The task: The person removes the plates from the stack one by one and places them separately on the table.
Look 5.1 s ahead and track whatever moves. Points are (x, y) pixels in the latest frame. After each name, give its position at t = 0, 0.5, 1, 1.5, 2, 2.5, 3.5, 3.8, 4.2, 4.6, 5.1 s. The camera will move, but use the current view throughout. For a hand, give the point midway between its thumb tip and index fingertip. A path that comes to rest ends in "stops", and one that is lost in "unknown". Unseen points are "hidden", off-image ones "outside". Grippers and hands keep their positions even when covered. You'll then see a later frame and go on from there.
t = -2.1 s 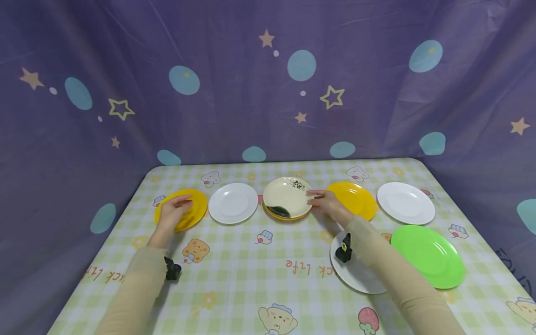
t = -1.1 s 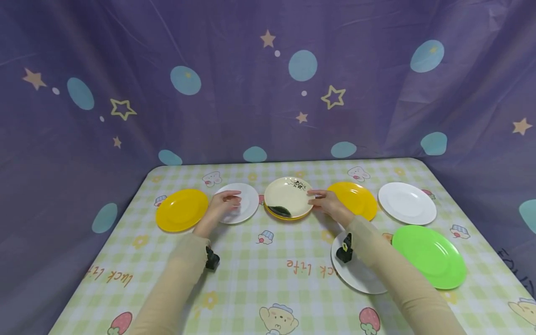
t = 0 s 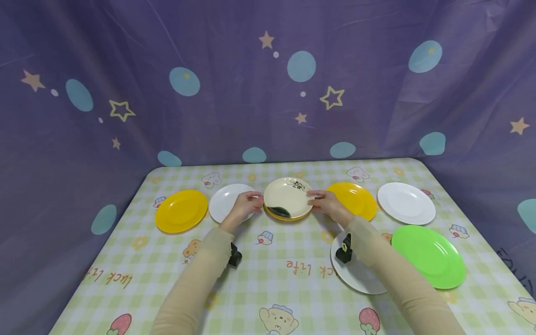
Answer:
cream plate with dark green patch and floral print: (288, 198) (288, 198) (288, 198) (288, 198) (287, 199) (282, 199) (272, 202) (267, 203) (261, 206) (253, 210) (240, 216)
left hand: (256, 198) (260, 197) (262, 197) (261, 198) (260, 199) (254, 198) (243, 200) (237, 201) (232, 203) (224, 204) (211, 207)

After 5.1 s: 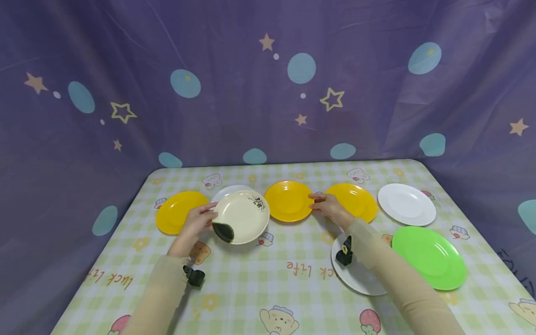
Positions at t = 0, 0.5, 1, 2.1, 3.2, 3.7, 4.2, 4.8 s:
cream plate with dark green patch and floral print: (240, 217) (228, 223) (216, 228) (192, 245) hidden hidden (166, 264) (166, 264)
left hand: (211, 208) (197, 213) (188, 217) (167, 231) unknown

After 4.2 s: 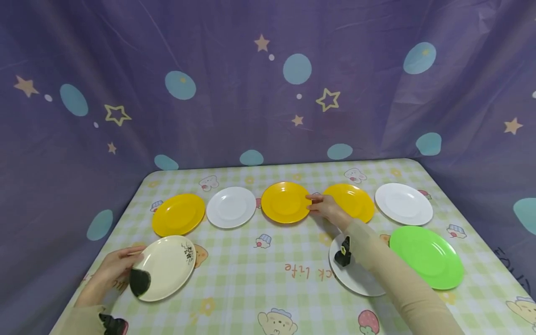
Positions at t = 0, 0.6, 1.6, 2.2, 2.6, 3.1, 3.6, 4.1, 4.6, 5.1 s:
left hand: (142, 250) (153, 228) (207, 205) (241, 202) (248, 204) (255, 203) unknown

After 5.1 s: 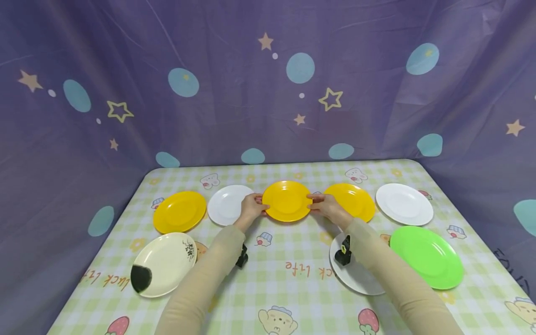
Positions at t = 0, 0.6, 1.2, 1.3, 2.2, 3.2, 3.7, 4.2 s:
yellow plastic plate: (287, 201) (285, 202) (283, 202) (282, 202) (279, 207) (274, 216) (265, 222) (258, 231)
left hand: (260, 201) (259, 202) (256, 202) (255, 202) (251, 201) (247, 205) (239, 207) (234, 212)

